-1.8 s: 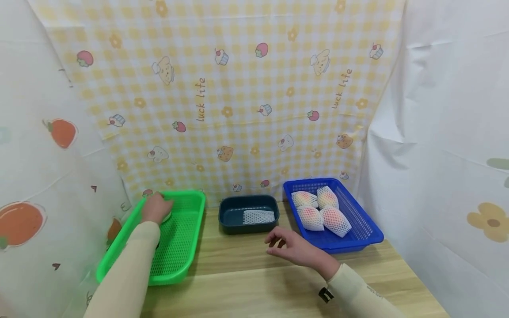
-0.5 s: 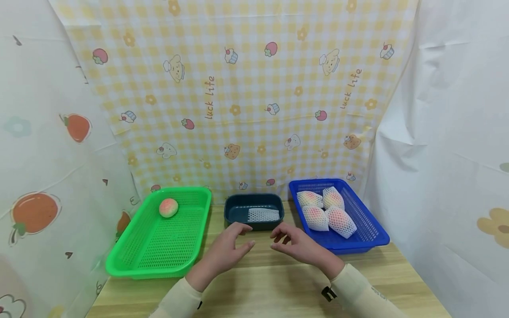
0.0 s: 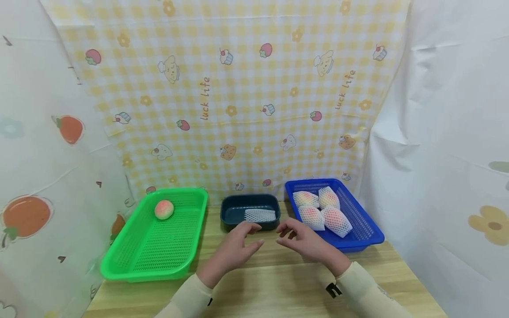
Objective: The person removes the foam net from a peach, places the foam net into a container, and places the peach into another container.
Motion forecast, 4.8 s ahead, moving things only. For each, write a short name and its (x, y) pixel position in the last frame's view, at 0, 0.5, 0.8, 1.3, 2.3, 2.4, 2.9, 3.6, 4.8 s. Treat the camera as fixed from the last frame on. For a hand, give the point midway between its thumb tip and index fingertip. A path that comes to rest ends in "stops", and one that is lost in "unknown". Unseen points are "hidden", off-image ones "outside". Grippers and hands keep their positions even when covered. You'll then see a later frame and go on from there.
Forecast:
left hand: (260, 236) (281, 230) (293, 229) (303, 229) (317, 232) stops
right hand: (274, 238) (293, 229) (305, 225) (315, 224) (322, 219) (323, 217) (329, 211) (332, 202) (329, 214)

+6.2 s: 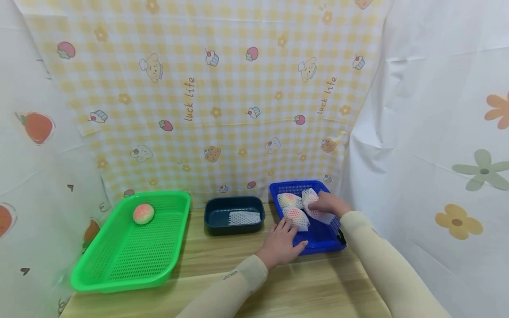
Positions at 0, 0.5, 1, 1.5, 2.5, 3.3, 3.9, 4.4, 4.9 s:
pink-yellow peach: (321, 212) (308, 202) (292, 204) (276, 208) (246, 221) (239, 240) (237, 253) stops
white foam net: (321, 214) (308, 202) (291, 204) (275, 208) (244, 221) (237, 240) (236, 254) stops
left hand: (301, 236) (291, 228) (262, 222) (247, 220) (221, 216) (216, 219) (220, 227) (221, 229) (222, 231)
right hand: (312, 201) (307, 201) (288, 206) (273, 209) (245, 222) (235, 243) (234, 255) stops

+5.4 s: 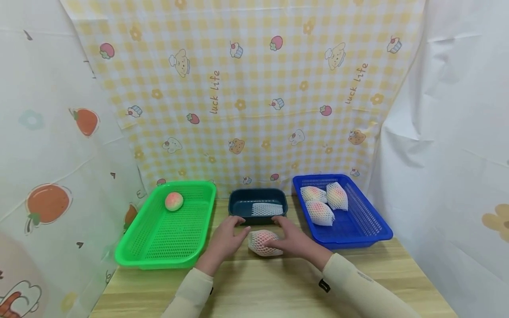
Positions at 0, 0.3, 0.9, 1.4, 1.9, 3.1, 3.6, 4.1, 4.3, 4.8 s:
pink-yellow peach: (263, 242) (263, 242) (264, 242) (263, 242) (263, 239) (266, 228) (265, 228) stops
white foam net: (265, 243) (265, 243) (265, 243) (263, 242) (263, 239) (267, 228) (265, 228) stops
left hand: (244, 226) (243, 228) (243, 230) (244, 230) (242, 231) (250, 228) stops
right hand: (266, 231) (270, 232) (266, 238) (261, 242) (261, 239) (263, 228) (259, 229) stops

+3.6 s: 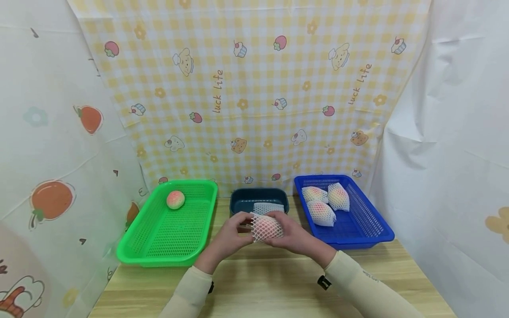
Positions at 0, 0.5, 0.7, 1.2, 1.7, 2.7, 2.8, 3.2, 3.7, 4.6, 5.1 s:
pink-yellow peach: (266, 228) (265, 228) (265, 228) (263, 228) (261, 227) (254, 225) (253, 225) (251, 224) (249, 224) (245, 223) (243, 223)
white foam net: (266, 228) (265, 228) (264, 228) (263, 227) (262, 227) (261, 223) (262, 223) (264, 222) (267, 223) (267, 216) (264, 198)
left hand: (254, 229) (255, 230) (255, 230) (254, 229) (253, 228) (249, 225) (249, 225) (249, 224) (250, 223) (245, 221) (243, 220)
right hand: (261, 229) (259, 229) (259, 229) (257, 229) (257, 229) (260, 227) (261, 227) (264, 227) (267, 228) (270, 217) (268, 198)

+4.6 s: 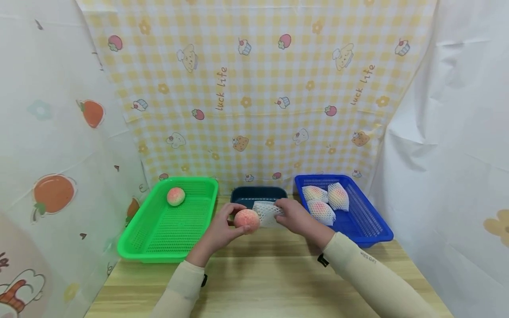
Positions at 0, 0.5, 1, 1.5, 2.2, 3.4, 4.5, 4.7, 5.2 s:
white foam net: (268, 215) (266, 197) (259, 187) (259, 185) (263, 202) (263, 200) (269, 199) stops
right hand: (271, 215) (269, 197) (264, 188) (264, 185) (265, 200) (265, 197) (265, 210) (265, 216) (266, 222)

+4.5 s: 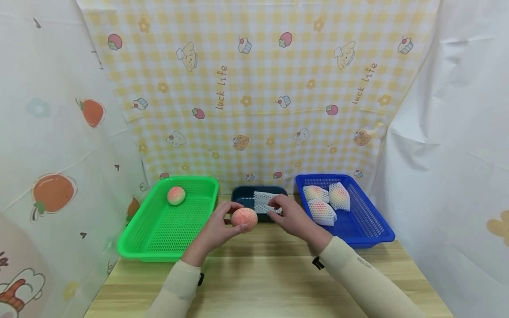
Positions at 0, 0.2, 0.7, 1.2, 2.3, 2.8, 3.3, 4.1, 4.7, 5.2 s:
pink-yellow peach: (244, 219) (244, 220) (244, 221) (234, 212) (204, 194) (195, 184) (190, 179) (194, 191) stops
left hand: (243, 218) (243, 219) (243, 220) (233, 213) (203, 192) (195, 182) (189, 177) (190, 188) (188, 193) (189, 194)
right hand: (265, 210) (265, 216) (266, 222) (267, 224) (267, 230) (268, 231) (268, 232) (269, 235) (270, 238) (270, 241)

